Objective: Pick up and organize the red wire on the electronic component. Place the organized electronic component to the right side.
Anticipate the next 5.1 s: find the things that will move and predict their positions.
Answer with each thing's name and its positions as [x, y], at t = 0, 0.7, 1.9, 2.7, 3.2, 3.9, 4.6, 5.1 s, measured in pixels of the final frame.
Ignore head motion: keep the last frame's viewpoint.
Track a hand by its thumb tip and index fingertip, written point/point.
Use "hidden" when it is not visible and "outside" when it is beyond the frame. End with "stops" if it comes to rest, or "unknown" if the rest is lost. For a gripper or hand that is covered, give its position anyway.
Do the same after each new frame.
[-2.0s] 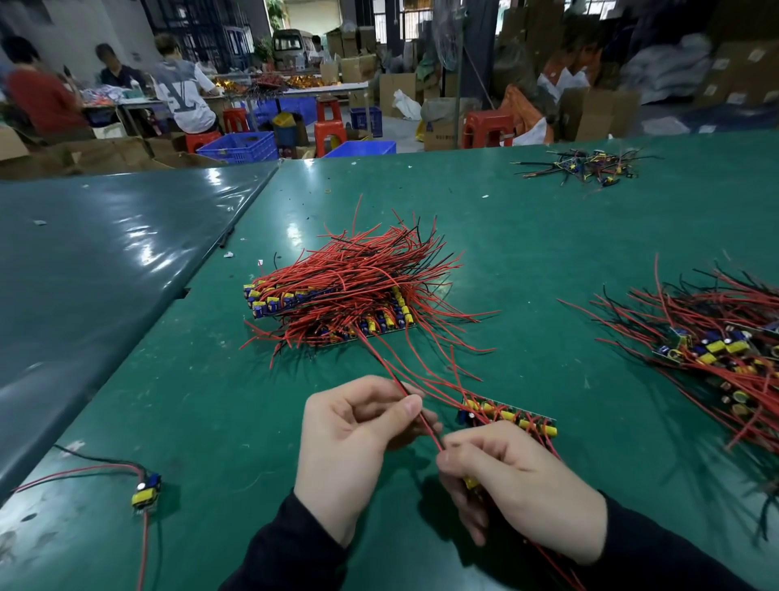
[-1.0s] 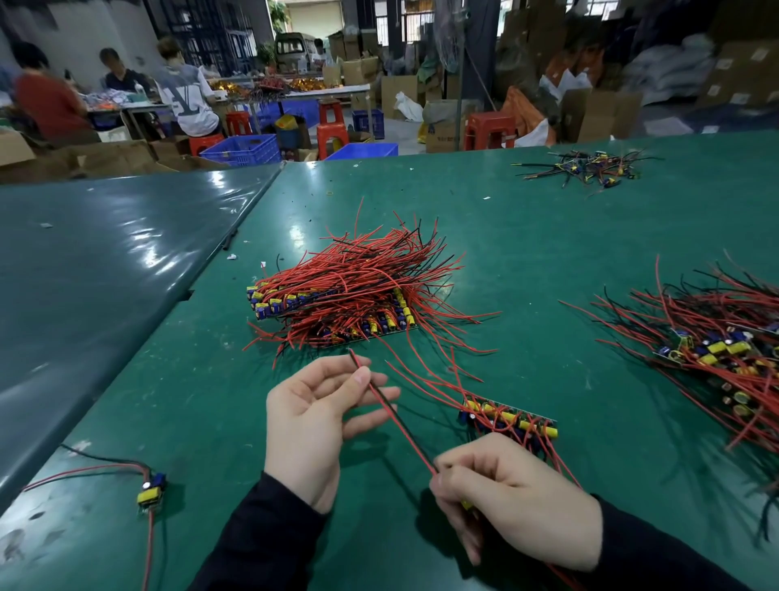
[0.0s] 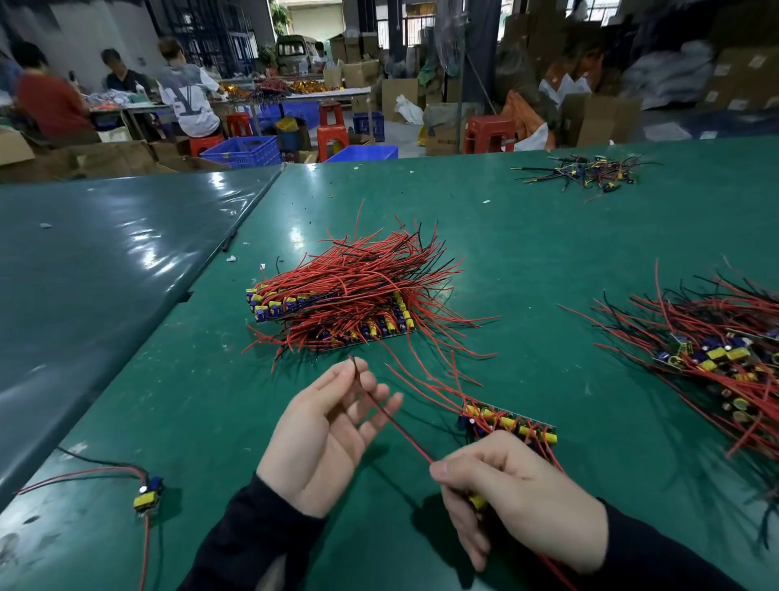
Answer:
small wired circuit board with yellow transformer: [478, 501] [464, 493] hidden hidden hidden hidden hidden hidden
strip of circuit boards with red and black wires: [509, 425] [509, 425] [509, 425] [454, 423] [463, 431] [502, 409] [496, 400] [491, 392]
small wired circuit board with yellow transformer: hidden hidden hidden [422, 422] [422, 429] [319, 347] [435, 398] [443, 416]
left hand: [357, 364]/[368, 366] [350, 363]/[348, 362] [343, 356]/[367, 367] [437, 434]/[437, 438] [431, 434]/[439, 445] [328, 342]/[336, 334] [437, 398]/[451, 380] [430, 395]/[454, 390]
right hand: [426, 462]/[469, 525] [420, 454]/[434, 507] [654, 366]/[642, 348] [435, 430]/[435, 433] [457, 430]/[447, 441] [483, 430]/[465, 369] [435, 422]/[416, 389] [439, 426]/[427, 433]

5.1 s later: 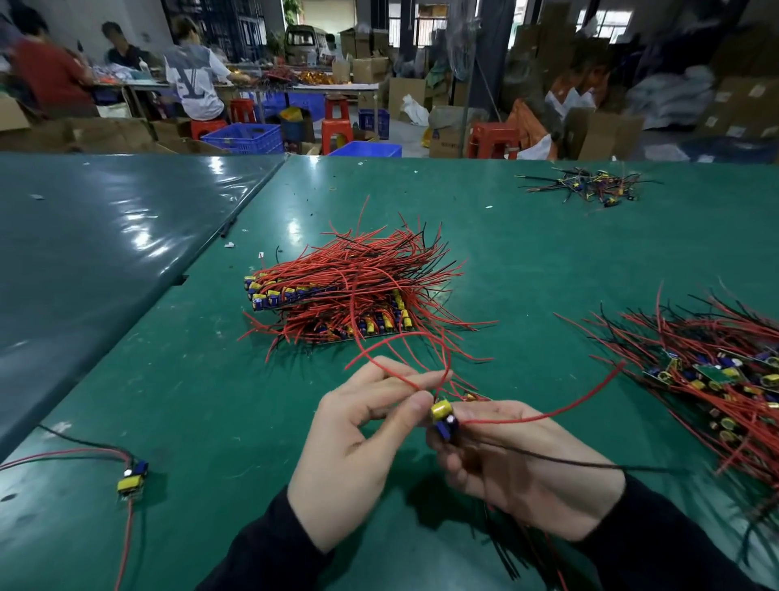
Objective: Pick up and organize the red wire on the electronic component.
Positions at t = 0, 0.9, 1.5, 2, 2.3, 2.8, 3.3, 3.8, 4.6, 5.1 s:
small wired circuit board with yellow transformer: [443, 418] [427, 435] [436, 448] [436, 456] [442, 457] [445, 483] [445, 491] [446, 501] [447, 497] [464, 490]
left hand: [430, 396]/[455, 392] [418, 403]/[432, 396] [416, 392]/[420, 385] [412, 379]/[420, 384] [395, 362]/[411, 373] [382, 372]/[397, 380] [380, 378]/[397, 368] [376, 372]/[402, 377] [371, 376]/[392, 365] [360, 359]/[374, 360]
right hand: [439, 427]/[426, 434] [440, 441]/[399, 426] [438, 451]/[409, 460] [353, 426]/[352, 450] [403, 422]/[414, 460] [401, 451]/[428, 487] [407, 453]/[399, 487] [404, 464]/[405, 494] [407, 461]/[398, 489] [419, 463]/[413, 492]

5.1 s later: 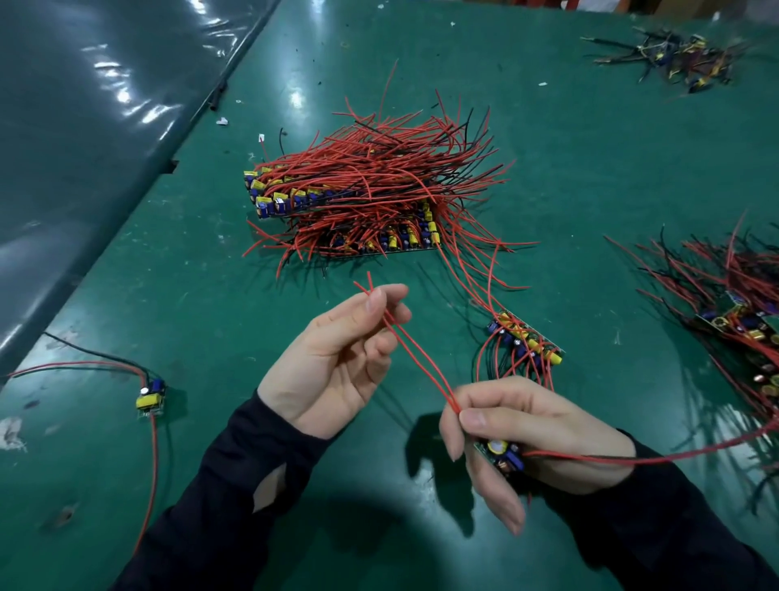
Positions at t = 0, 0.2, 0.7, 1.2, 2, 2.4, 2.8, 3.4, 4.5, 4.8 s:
small wired circuit board with yellow transformer: [503, 455] [493, 454] [464, 462] [467, 455] [469, 450] [478, 432] [482, 431] [474, 432] [476, 450] [525, 384]
left hand: [392, 302]/[405, 296] [395, 311]/[407, 306] [383, 300]/[388, 309] [382, 297]/[386, 303] [358, 276]/[381, 299] [449, 371]/[453, 360] [451, 371]/[463, 358] [438, 349]/[447, 351] [364, 281]/[389, 292] [374, 276]/[377, 307]
right hand: [450, 414]/[444, 445] [441, 414]/[434, 445] [421, 418]/[415, 452] [426, 414]/[424, 447] [430, 408]/[420, 441] [440, 385]/[431, 424] [443, 383]/[434, 422] [444, 386]/[443, 421] [436, 404]/[438, 443] [479, 357]/[470, 380]

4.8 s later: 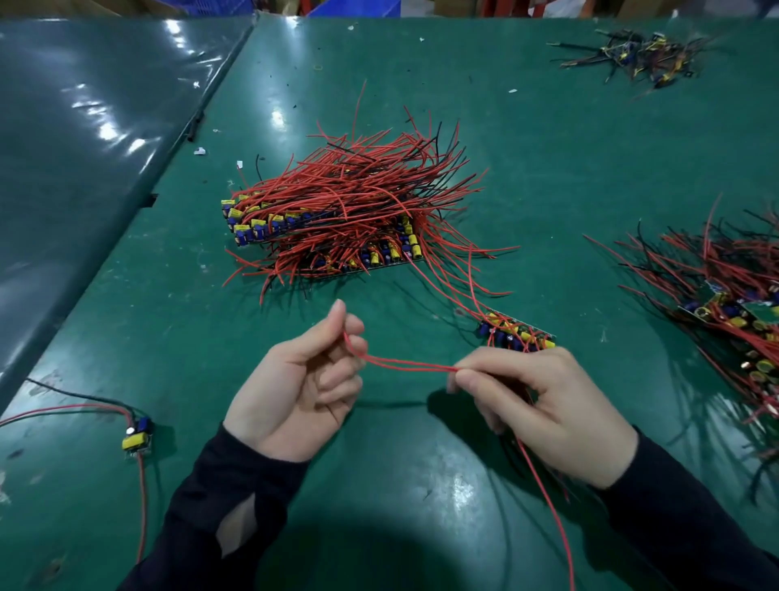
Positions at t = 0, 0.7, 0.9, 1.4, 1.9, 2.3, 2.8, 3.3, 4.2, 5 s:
small wired circuit board with yellow transformer: [509, 396] [496, 405] [487, 412] [491, 363] [441, 357] [435, 360] [422, 368] [445, 389] [459, 426] [459, 444]
left hand: [350, 300]/[356, 330] [363, 326]/[351, 348] [348, 310]/[331, 338] [334, 299]/[388, 301] [422, 355]/[436, 329] [429, 353]/[428, 344] [418, 345]/[427, 338] [439, 363]/[448, 359] [431, 363]/[445, 358] [384, 336]/[398, 330]
right hand: [462, 371]/[456, 395] [441, 388]/[430, 394] [432, 397]/[428, 405] [492, 348]/[472, 339] [445, 399]/[450, 377] [450, 370]/[451, 358] [464, 394]/[429, 358] [446, 411]/[424, 391] [444, 406]/[423, 410] [426, 418]/[434, 448]

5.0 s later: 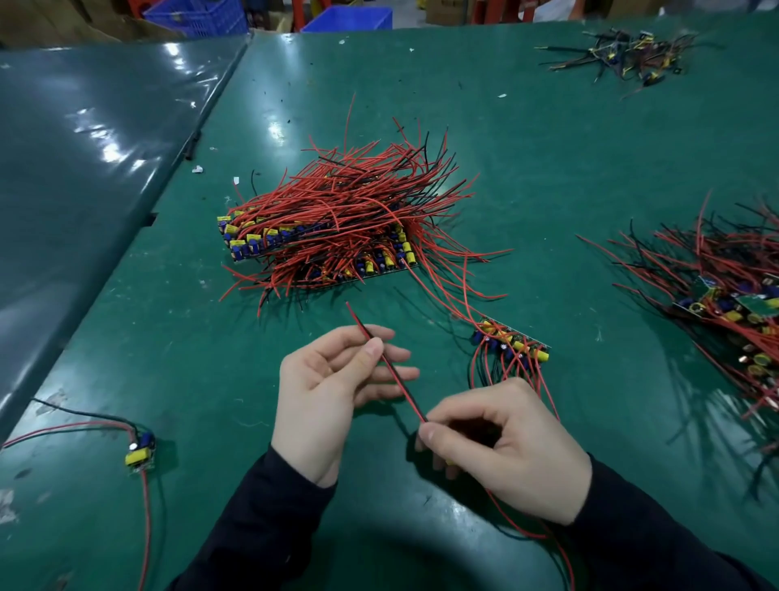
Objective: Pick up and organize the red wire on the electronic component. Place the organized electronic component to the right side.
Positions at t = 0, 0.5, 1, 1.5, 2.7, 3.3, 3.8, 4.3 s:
small wired circuit board with yellow transformer: [456, 448] [469, 427] [478, 410] [473, 412] [456, 415] [434, 464] [451, 423] [458, 403]
left hand: [380, 344]/[393, 337] [344, 316]/[371, 320] [343, 333]/[359, 306] [397, 349]/[399, 322] [336, 307]/[318, 351] [342, 320]/[366, 317] [317, 316]/[339, 319] [301, 308]/[323, 312]
right hand: [423, 424]/[432, 453] [433, 408]/[438, 429] [446, 384]/[451, 401] [441, 388]/[445, 411] [427, 415]/[420, 417] [400, 462]/[405, 468] [423, 452]/[405, 404] [500, 456]/[534, 491]

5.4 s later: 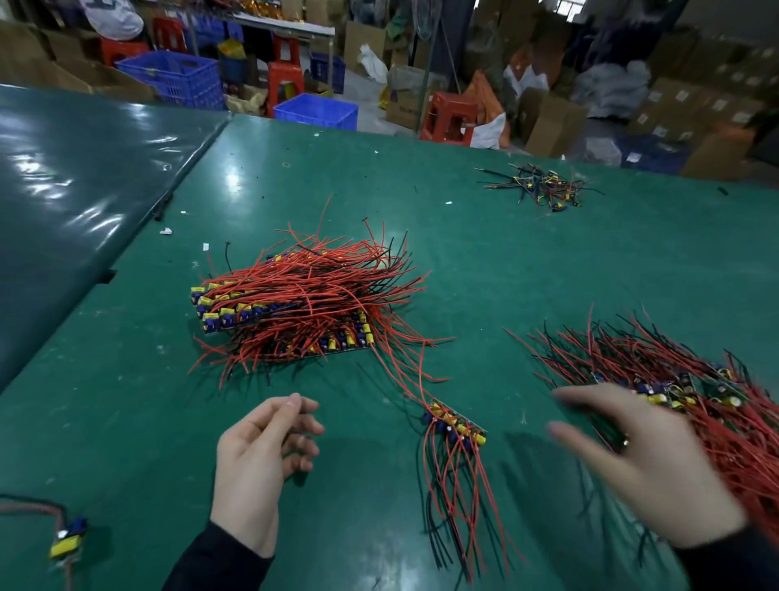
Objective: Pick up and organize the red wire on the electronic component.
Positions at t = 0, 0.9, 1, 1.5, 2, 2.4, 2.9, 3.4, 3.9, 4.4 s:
strip of circuit boards with red and black wires: [456, 425] [391, 442] [392, 442] [412, 453] [453, 420] stops
small wired circuit board with yellow transformer: hidden [362, 437] [363, 437] [373, 454] [334, 413] [289, 382] [365, 426] [360, 477] [362, 483] [357, 508]

